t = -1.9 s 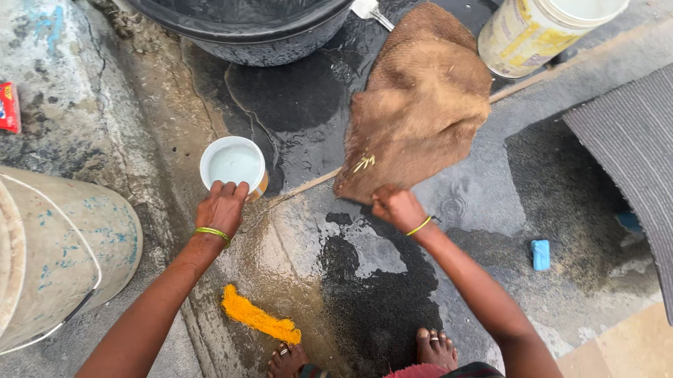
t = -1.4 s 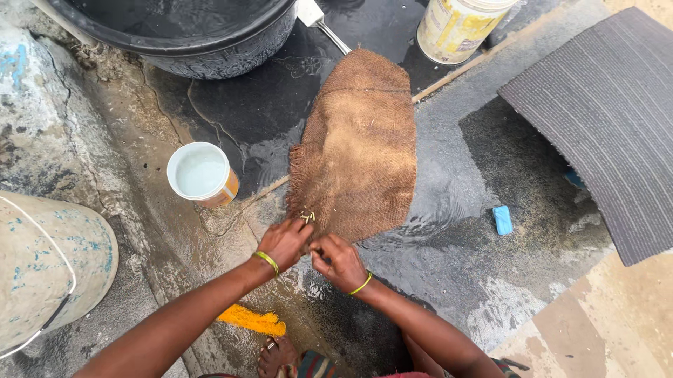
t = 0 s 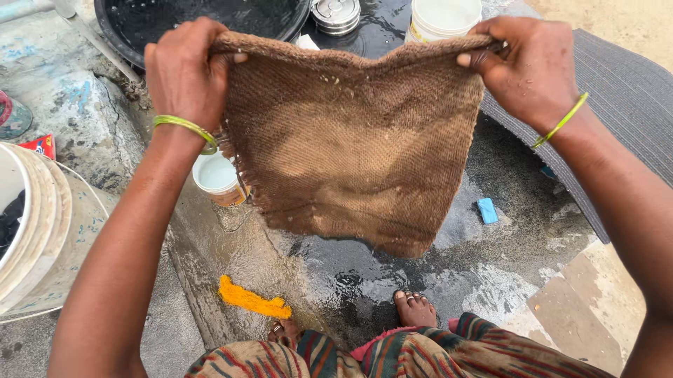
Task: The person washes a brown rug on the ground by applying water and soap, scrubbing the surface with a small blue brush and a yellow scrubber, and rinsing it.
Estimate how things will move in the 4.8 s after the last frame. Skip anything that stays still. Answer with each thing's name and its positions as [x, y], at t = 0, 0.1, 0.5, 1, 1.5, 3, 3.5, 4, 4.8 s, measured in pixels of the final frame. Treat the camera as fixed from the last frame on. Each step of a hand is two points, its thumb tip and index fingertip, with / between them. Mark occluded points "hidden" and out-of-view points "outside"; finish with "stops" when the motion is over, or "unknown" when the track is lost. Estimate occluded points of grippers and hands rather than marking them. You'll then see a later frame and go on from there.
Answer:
brown burlap rug: [352, 147] [352, 152] [344, 70] [365, 195] [368, 198] [361, 177] stops
white bucket with yellow label: [444, 17] [444, 17] [444, 17] [444, 17] [444, 17] [445, 24] [338, 42] [351, 30] [333, 30]
left hand: [221, 50]/[218, 39] [235, 47]/[229, 38] [239, 31]/[246, 28] [302, 258]/[311, 255] [317, 289]/[313, 280] [329, 187]/[319, 169] [330, 183]/[318, 166] stops
right hand: [467, 56]/[475, 38] [462, 58]/[471, 40] [490, 61]/[501, 44] [427, 257]/[419, 252] [414, 248]/[410, 246] [436, 56]/[449, 36] [343, 59]/[348, 49] [349, 42]/[349, 28] [338, 40]/[336, 20]

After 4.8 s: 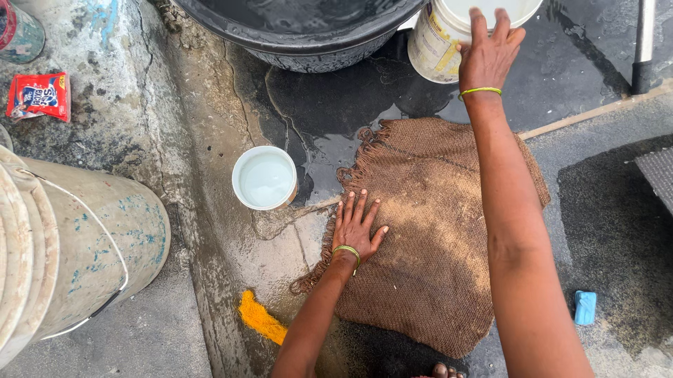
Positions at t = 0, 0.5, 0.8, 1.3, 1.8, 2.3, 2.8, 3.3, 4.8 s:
small white and orange plastic tub: [265, 178] [265, 178] [265, 178] [267, 192] [345, 351] [347, 309] [317, 346] [393, 293] [263, 199]
white bucket with yellow label: [463, 29] [463, 73] stops
left hand: [385, 227]/[376, 199] [384, 228]/[376, 199] [341, 193]/[326, 165] [280, 216]/[277, 205] outside/[360, 359] [343, 349]/[345, 331] [342, 374]/[336, 351] [434, 336]/[408, 300] [255, 227]/[258, 219]
right hand: [462, 46]/[475, 16] [422, 219]/[433, 197] [401, 256]/[415, 236] [399, 261]/[410, 240] [408, 259]/[418, 243] [419, 260]/[421, 241] [413, 260]/[402, 256] [488, 229]/[496, 209] [455, 265]/[452, 248]

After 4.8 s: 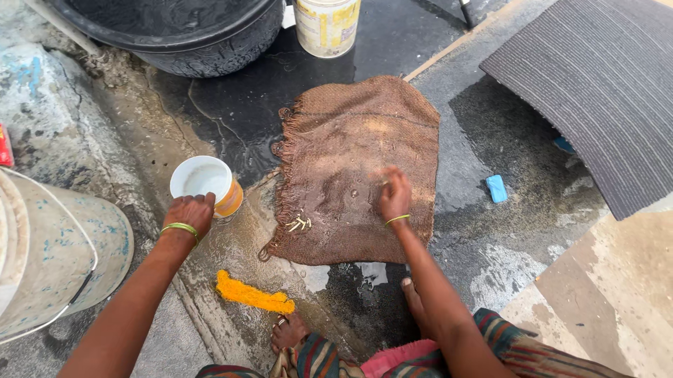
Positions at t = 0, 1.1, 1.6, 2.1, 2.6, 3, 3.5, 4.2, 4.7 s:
blue soap bar: [496, 188] [329, 196] [381, 150] [291, 197] [333, 144] [308, 156] [334, 170] [337, 210] [358, 234]
left hand: [205, 209]/[207, 203] [313, 215]/[305, 195] [306, 218]/[302, 200] [292, 212]/[279, 206] [295, 211]/[284, 204] [293, 210]/[280, 204] [295, 208]/[283, 203] [295, 209]/[291, 211] [295, 209]/[293, 214]
right hand: [392, 188]/[383, 174] [329, 203]/[322, 187] [374, 157]/[376, 140] [292, 212]/[282, 198] [334, 158]/[330, 140] [309, 169]/[301, 162] [312, 193]/[308, 181] [323, 222]/[330, 209] [356, 241]/[359, 229]

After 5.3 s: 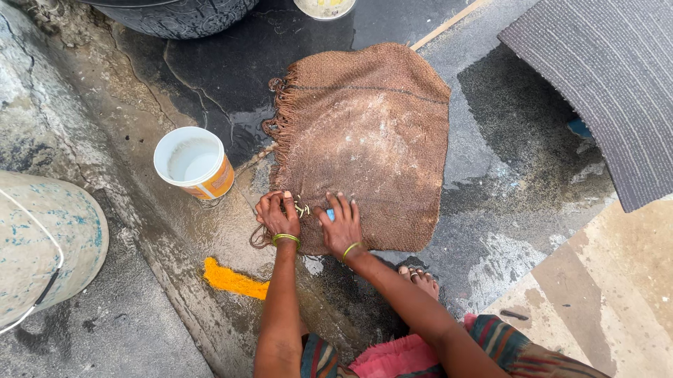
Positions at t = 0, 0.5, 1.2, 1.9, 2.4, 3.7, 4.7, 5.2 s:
brown burlap rug: [361, 150] [361, 150] [361, 150] [361, 150] [361, 150] [361, 150] [380, 145] [316, 205]
blue soap bar: [331, 215] [404, 190] [417, 186] [439, 163] [319, 182] [449, 146] [464, 152] [302, 209]
left hand: [289, 193]/[285, 195] [291, 192]/[288, 196] [291, 192]/[288, 196] [291, 192]/[289, 195] [290, 193]/[289, 195] [299, 188]/[280, 185] [388, 214]/[398, 191] [266, 263]/[264, 247]
right hand: [323, 224]/[317, 207] [397, 197]/[395, 185] [408, 191]/[413, 172] [430, 164]/[435, 155] [318, 197]/[303, 187] [441, 149]/[446, 136] [457, 138]/[463, 131] [292, 229]/[283, 201]

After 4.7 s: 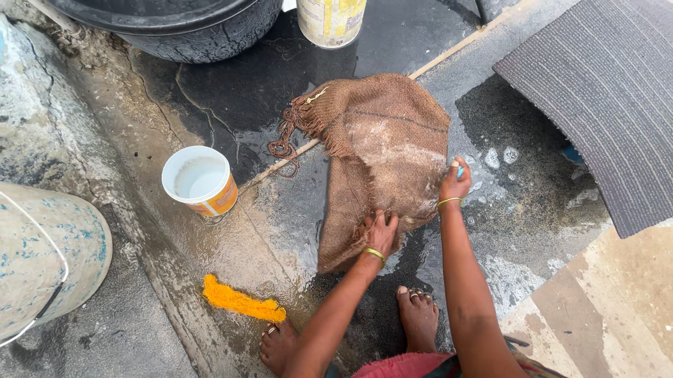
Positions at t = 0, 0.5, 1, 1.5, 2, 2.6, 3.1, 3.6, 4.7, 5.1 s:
brown burlap rug: [379, 163] [315, 221] [308, 223] [305, 227] [305, 227] [305, 227] [305, 227] [305, 227] [305, 227] [310, 222]
blue soap bar: [460, 171] [300, 224] [368, 170] [377, 170] [311, 150] [315, 151] [327, 176] [334, 167] [384, 179] [390, 175]
left hand: [385, 231]/[395, 208] [263, 277]/[262, 261] [293, 247]/[295, 240] [300, 219]/[326, 192] [309, 226]/[318, 201] [309, 223]/[319, 200] [311, 224]/[320, 202] [309, 226]/[319, 202] [308, 222]/[318, 203] [296, 203]/[306, 189]
right hand: [452, 157]/[458, 150] [289, 244]/[281, 216] [360, 186]/[358, 165] [379, 161]/[384, 147] [315, 163]/[296, 147] [310, 162]/[303, 151] [322, 187]/[316, 178] [328, 174]/[326, 161] [385, 194]/[378, 179] [386, 172]/[389, 162]

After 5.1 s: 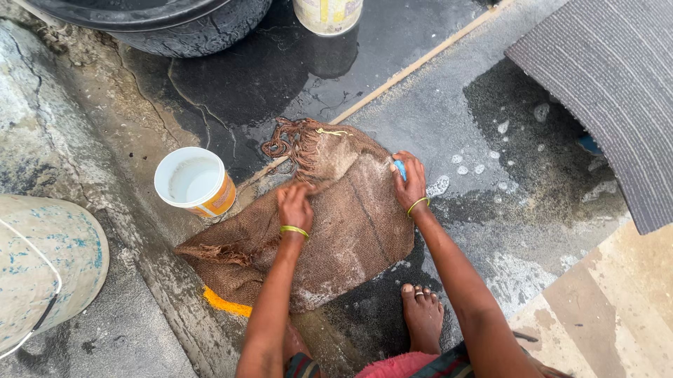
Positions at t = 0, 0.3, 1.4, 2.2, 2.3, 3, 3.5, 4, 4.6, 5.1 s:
brown burlap rug: [318, 218] [306, 209] [309, 212] [309, 212] [309, 212] [309, 212] [309, 216] [310, 226] [321, 223] [395, 133]
blue soap bar: [400, 169] [420, 161] [373, 155] [365, 145] [372, 159] [367, 148] [390, 183] [359, 164] [419, 166] [528, 142]
left hand: [303, 201]/[313, 185] [254, 160]/[262, 141] [395, 255]/[397, 232] [397, 251]/[397, 228] [398, 252]/[398, 229] [396, 254]/[397, 231] [394, 257]/[390, 254] [313, 208]/[283, 186] [248, 196]/[248, 192] [323, 162]/[333, 148]
right hand: [396, 166]/[399, 155] [415, 156]/[412, 150] [373, 171]/[363, 157] [369, 161]/[356, 146] [375, 173]/[364, 157] [371, 164]/[358, 150] [386, 197]/[378, 183] [351, 149]/[365, 135] [413, 134]/[422, 138] [556, 112]/[568, 106]

